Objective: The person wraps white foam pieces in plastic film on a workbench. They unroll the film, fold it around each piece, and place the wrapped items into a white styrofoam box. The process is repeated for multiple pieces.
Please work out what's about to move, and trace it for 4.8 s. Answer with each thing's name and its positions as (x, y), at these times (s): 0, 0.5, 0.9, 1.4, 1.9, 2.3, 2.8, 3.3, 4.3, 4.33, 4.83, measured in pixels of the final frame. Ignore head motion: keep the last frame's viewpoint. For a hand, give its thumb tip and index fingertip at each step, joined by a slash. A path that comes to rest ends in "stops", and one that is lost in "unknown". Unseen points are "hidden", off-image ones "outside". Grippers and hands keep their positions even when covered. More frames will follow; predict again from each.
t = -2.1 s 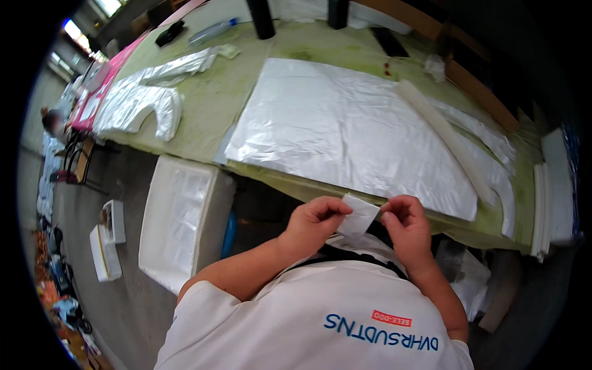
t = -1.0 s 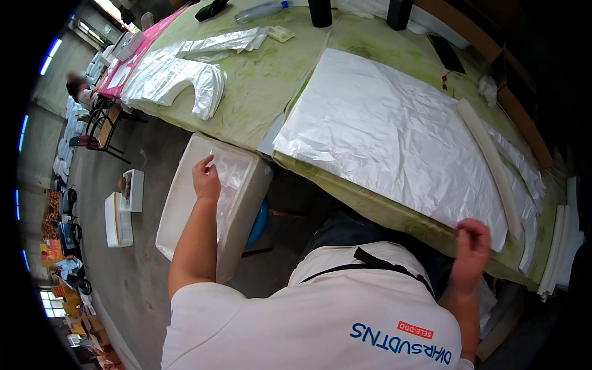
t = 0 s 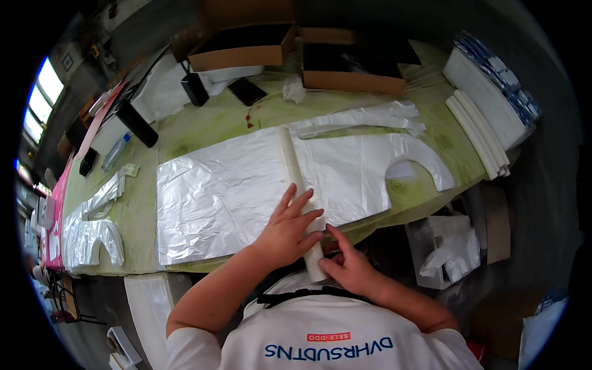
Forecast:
white rolling tube: (299, 202) (300, 205) (300, 205) (300, 205) (300, 205) (300, 205) (294, 202) (266, 212) (254, 213) (257, 213) (253, 216)
thin white plastic apron sheet: (278, 190) (282, 190) (280, 189) (301, 176) (302, 152) (289, 181) (288, 182) (285, 181) (274, 178) (275, 178) (260, 173)
left hand: (316, 234)/(321, 210) (350, 204)/(345, 193) (347, 192)/(343, 187) (349, 174)/(343, 171) (245, 131)/(244, 125) (193, 188)/(183, 169) (281, 208)/(279, 175) (285, 207)/(281, 185) (264, 219)/(265, 189) (265, 219)/(264, 189) (259, 215)/(271, 197)
right hand: (320, 264)/(327, 230) (343, 256)/(340, 244) (365, 238)/(367, 227) (379, 154)/(380, 127) (393, 156)/(407, 138) (408, 161)/(412, 148) (299, 249)/(291, 232) (302, 199)/(298, 180) (327, 173)/(329, 146) (316, 182)/(319, 153) (243, 236)/(232, 222)

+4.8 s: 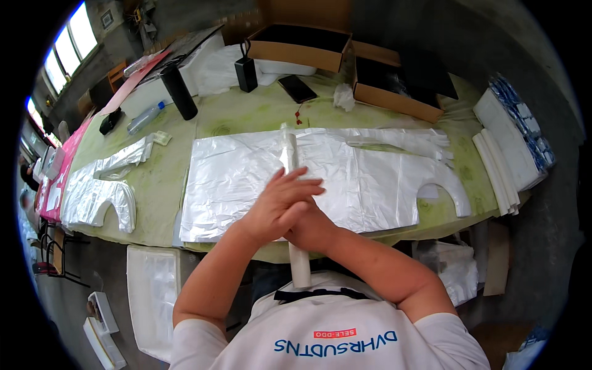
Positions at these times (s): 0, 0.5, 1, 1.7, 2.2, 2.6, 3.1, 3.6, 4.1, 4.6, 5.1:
white rolling tube: (294, 208) (252, 208) (201, 207) (238, 205) (289, 231) (296, 225) (340, 223) (345, 230) (345, 236) (400, 297) (355, 209)
thin white plastic apron sheet: (289, 171) (248, 178) (201, 185) (237, 182) (288, 210) (295, 206) (329, 201) (329, 207) (323, 208) (317, 203) (323, 216)
left hand: (306, 208)/(318, 193) (260, 220)/(259, 197) (230, 237)/(206, 202) (246, 239)/(223, 201) (305, 279)/(277, 232) (306, 269)/(273, 232) (315, 216)/(313, 188) (303, 165)/(293, 164) (293, 158)/(284, 159) (299, 154)/(291, 143) (322, 259)/(342, 229)
right hand: (278, 227)/(269, 211) (323, 255)/(317, 249) (325, 267)/(319, 263) (309, 260)/(302, 243) (303, 235)/(298, 242) (303, 235)/(300, 240) (358, 240)/(349, 244) (368, 252)/(360, 252) (367, 273)/(362, 267) (426, 330)/(423, 313) (405, 239)/(403, 211)

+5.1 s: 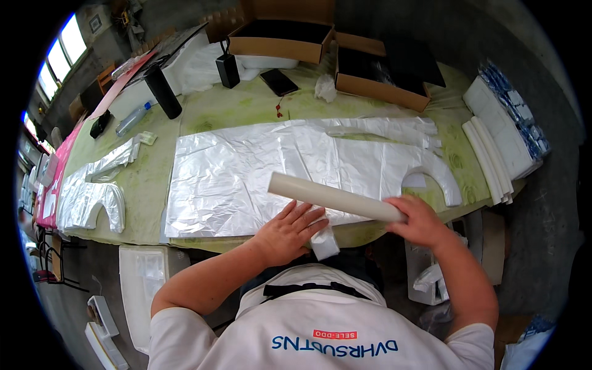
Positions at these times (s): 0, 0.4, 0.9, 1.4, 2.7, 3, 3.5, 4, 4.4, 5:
white rolling tube: (338, 200) (350, 141) (355, 152) stops
thin white plastic apron sheet: (305, 208) (305, 200) (303, 207) (300, 193) (316, 210) (314, 196) (316, 200) (308, 217) (301, 255) (306, 226)
left hand: (306, 252)/(325, 221) (301, 242)/(324, 227) (289, 228)/(279, 188) (297, 213)/(283, 197) (302, 217)/(303, 201) (300, 205)/(293, 189) (321, 220)/(316, 185) (299, 246)/(302, 243) (295, 247)/(300, 241) (290, 252)/(292, 228)
right hand: (391, 231)/(388, 202) (378, 171)/(380, 144) (317, 215)/(317, 207) (317, 201)/(324, 192) (332, 223)/(327, 209) (327, 201)/(332, 194) (324, 200)/(328, 181) (319, 215)/(319, 199) (307, 246)/(311, 233) (315, 211)/(318, 201)

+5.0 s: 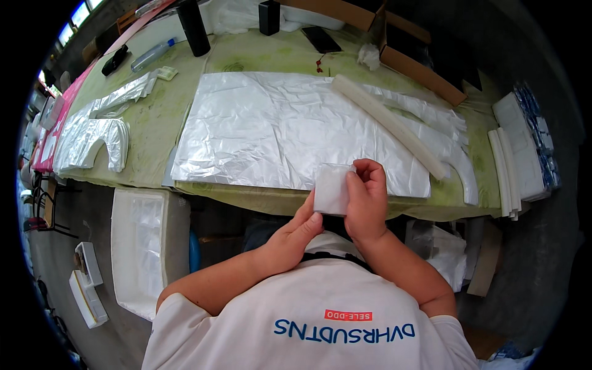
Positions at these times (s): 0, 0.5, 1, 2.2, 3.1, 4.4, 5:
thin white plastic apron sheet: (333, 189) (331, 189) (331, 196) (143, 244) (156, 234) hidden hidden
thin white plastic apron sheet: (305, 131) (305, 131) (305, 131) (305, 131) (305, 131) (305, 131) (320, 146)
left hand: (317, 213)/(318, 188) (314, 212)/(305, 185) (310, 205)/(305, 188) (136, 247)/(135, 240) (145, 240)/(142, 233) (397, 186)/(405, 166) (400, 158)/(395, 156)
right hand: (349, 174)/(354, 164) (347, 176)/(351, 165) (348, 183)/(352, 173) (345, 195)/(346, 189) (380, 182)/(379, 174) (388, 226)/(393, 213) (406, 211)/(411, 200)

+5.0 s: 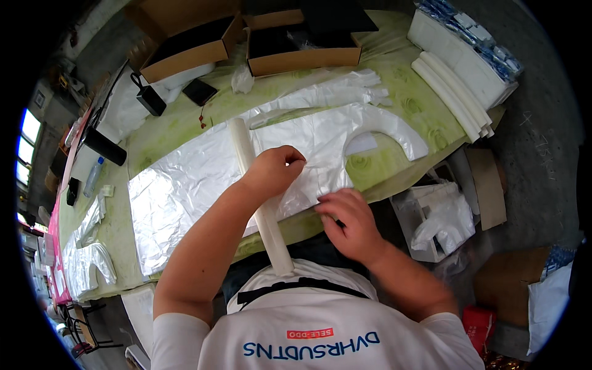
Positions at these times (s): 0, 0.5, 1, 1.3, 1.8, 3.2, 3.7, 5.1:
white rolling tube: (260, 196) (260, 196) (260, 196) (260, 196) (260, 195) (236, 209) (232, 210) (186, 229)
thin white plastic apron sheet: (250, 183) (265, 162) (255, 163) (242, 180) (236, 179) (229, 175) (210, 180) (174, 208)
left hand: (301, 165)/(299, 164) (305, 112)/(298, 112) (158, 177)/(155, 171) (175, 194)/(167, 171) (243, 207)/(228, 171) (229, 213)/(220, 185) (203, 214)/(197, 201) (178, 243)/(172, 234)
right hand: (327, 217)/(322, 206) (311, 150)/(301, 118) (412, 124)/(410, 118) (376, 163)/(373, 155) (261, 257)/(248, 242) (267, 159)/(260, 135) (214, 225)/(196, 203) (235, 286)/(227, 283)

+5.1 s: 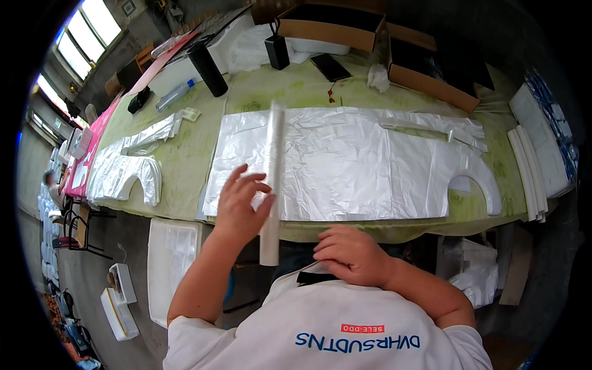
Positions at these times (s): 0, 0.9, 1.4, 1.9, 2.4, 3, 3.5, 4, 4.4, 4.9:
white rolling tube: (272, 188) (205, 187) (314, 215) (319, 212) (359, 191) (360, 209) (356, 213) (360, 206) (361, 216) (401, 285)
thin white plastic apron sheet: (274, 162) (207, 164) (313, 190) (319, 189) (350, 165) (346, 185) (341, 192) (345, 183) (347, 191) (335, 176)
left hand: (271, 198)/(270, 186) (211, 180)/(196, 161) (320, 238)/(301, 197) (330, 260)/(297, 214) (325, 172)/(293, 127) (322, 147)/(316, 137) (309, 152)/(313, 149) (309, 130)/(318, 132) (307, 131)/(305, 131) (307, 126)/(302, 112)
right hand: (322, 263)/(318, 258) (341, 258)/(337, 252) (342, 228)/(333, 225) (323, 223)/(314, 228) (371, 233)/(375, 214) (381, 253)/(380, 232) (380, 255)/(378, 234) (376, 243)/(377, 223) (376, 267)/(385, 240) (431, 330)/(433, 309)

